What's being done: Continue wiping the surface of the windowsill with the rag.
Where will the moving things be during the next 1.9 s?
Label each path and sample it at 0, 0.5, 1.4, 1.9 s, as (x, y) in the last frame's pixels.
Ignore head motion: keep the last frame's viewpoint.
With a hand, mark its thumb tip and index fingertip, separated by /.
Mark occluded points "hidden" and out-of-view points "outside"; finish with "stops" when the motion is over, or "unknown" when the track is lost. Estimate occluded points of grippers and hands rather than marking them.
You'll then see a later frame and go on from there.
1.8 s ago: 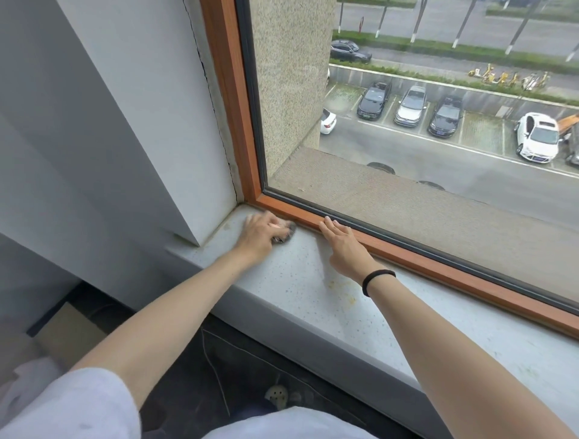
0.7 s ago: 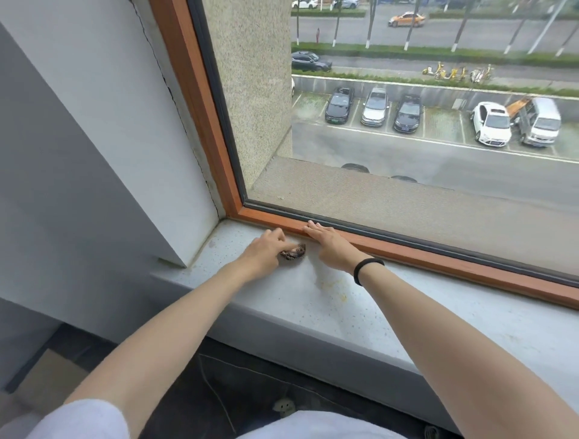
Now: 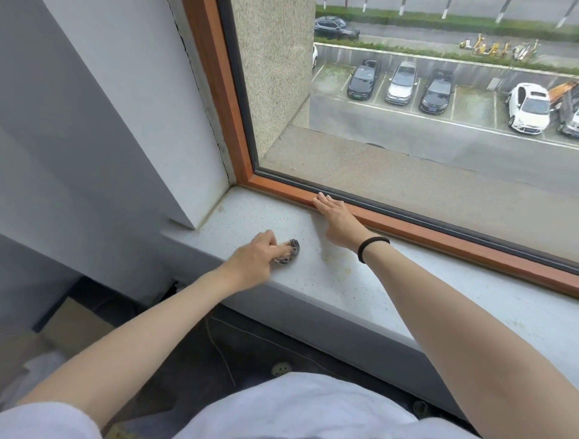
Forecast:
small gray and pink rag: (288, 252) (259, 243) (288, 241) (278, 185)
left hand: (265, 255)/(287, 245) (238, 256)/(257, 234) (268, 242)/(291, 235) (263, 196)/(275, 187)

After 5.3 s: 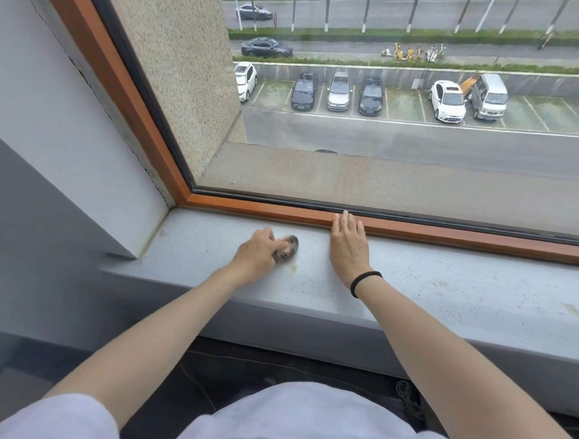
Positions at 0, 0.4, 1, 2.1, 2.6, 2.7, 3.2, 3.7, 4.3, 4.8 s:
small gray and pink rag: (287, 247) (289, 255) (264, 225) (269, 228) (271, 266) (254, 248) (269, 261) (276, 291) (266, 262) (289, 291)
left hand: (264, 249)/(288, 243) (264, 260)/(290, 251) (251, 231)/(266, 225) (257, 231)/(273, 228) (243, 266)/(274, 259) (229, 252)/(257, 240) (245, 265)/(273, 257) (247, 290)/(279, 286) (245, 265)/(269, 257) (268, 296)/(289, 288)
right hand: (342, 236)/(340, 210) (337, 225)/(335, 202) (295, 232)/(324, 199) (305, 230)/(330, 200) (303, 237)/(329, 206) (303, 240)/(329, 208) (300, 247)/(327, 215) (298, 250)/(325, 218) (295, 257)/(323, 224) (293, 258)/(321, 225)

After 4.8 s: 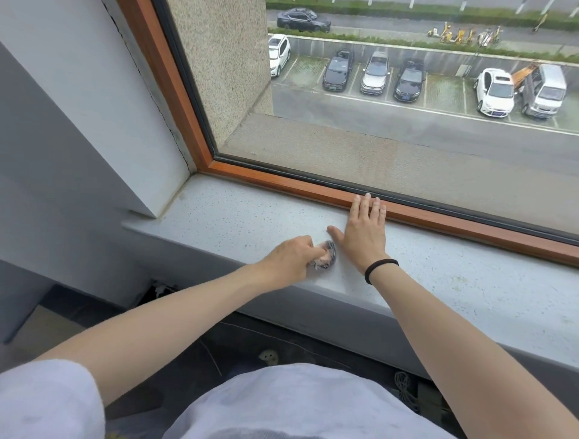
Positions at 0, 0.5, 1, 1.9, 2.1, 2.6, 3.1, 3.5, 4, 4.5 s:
small gray and pink rag: (324, 254) (321, 236) (322, 220) (320, 256) (289, 214) (295, 202) (337, 206) (361, 208) (373, 221) (390, 191)
left hand: (303, 256)/(324, 252) (293, 236)/(321, 230) (295, 223)/(320, 220) (293, 256)/(322, 251) (273, 224)/(287, 208) (286, 213)/(290, 202) (314, 206)/(338, 205) (335, 200)/(360, 205) (343, 212)/(373, 221) (366, 185)/(395, 186)
right hand: (329, 225)/(360, 195) (333, 218)/(364, 188) (338, 211)/(369, 180) (345, 211)/(376, 180) (348, 211)/(379, 180) (350, 205)/(381, 174) (353, 202)/(383, 172) (397, 202)/(405, 172) (429, 208)/(425, 180) (434, 204)/(429, 173)

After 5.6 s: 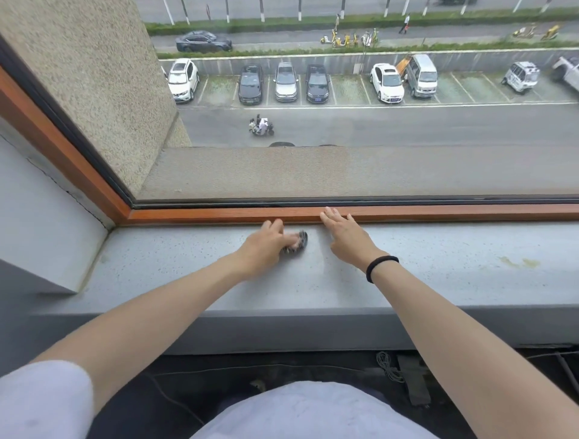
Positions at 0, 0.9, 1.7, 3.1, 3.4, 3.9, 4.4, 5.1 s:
small gray and pink rag: (296, 243) (314, 237) (294, 239) (292, 267) (266, 211) (289, 206) (337, 199) (384, 203)
left hand: (270, 244)/(296, 240) (297, 243)/(317, 234) (287, 245)/(298, 239) (264, 267)/(292, 257) (254, 225)/(263, 210) (281, 212)/(285, 208) (331, 207)/(332, 206) (372, 207)/(378, 201)
right hand: (340, 235)/(322, 207) (342, 233)/(326, 209) (332, 230)/(324, 205) (317, 252)/(324, 207) (320, 241)/(322, 208) (342, 228)/(324, 202) (397, 221)/(387, 201) (431, 223)/(419, 200)

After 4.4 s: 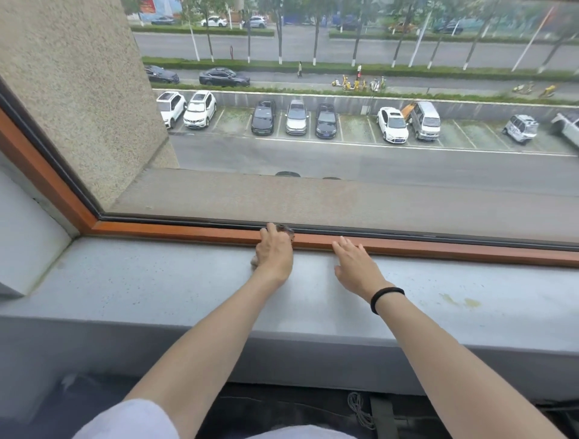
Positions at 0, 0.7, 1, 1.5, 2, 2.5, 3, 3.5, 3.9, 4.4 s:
small gray and pink rag: (285, 233) (334, 240) (310, 232) (318, 252) (307, 267) (303, 271) (258, 257) (285, 311) (278, 316) (259, 287)
left hand: (277, 240)/(280, 239) (320, 244)/(328, 238) (304, 238)/(305, 240) (303, 261)/(310, 248) (291, 275)/(306, 263) (285, 271)/(303, 261) (242, 263)/(249, 261) (261, 316)/(279, 313) (247, 333)/(273, 326) (231, 295)/(256, 283)
right hand: (342, 260)/(335, 238) (380, 265)/(371, 240) (375, 262)/(366, 237) (371, 262)/(358, 236) (355, 254)/(353, 239) (338, 257)/(334, 233) (324, 263)/(334, 244) (308, 279)/(333, 245) stops

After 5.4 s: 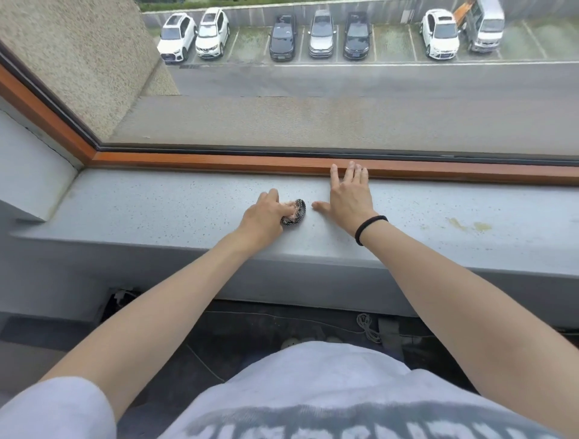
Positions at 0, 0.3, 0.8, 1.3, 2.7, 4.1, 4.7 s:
small gray and pink rag: (294, 213) (281, 207) (257, 211) (273, 212) (333, 197) (344, 179) (335, 200)
left hand: (271, 215)/(297, 207) (250, 213)/(279, 203) (234, 227)/(254, 203) (250, 225)/(267, 209) (308, 192)/(334, 190) (320, 178)/(341, 177) (302, 197)/(333, 198)
right hand: (311, 202)/(335, 163) (306, 200)/(331, 159) (306, 198)/(330, 158) (309, 197)/(333, 156) (385, 174)/(368, 147) (383, 168)/(367, 145) (384, 178)/(370, 148)

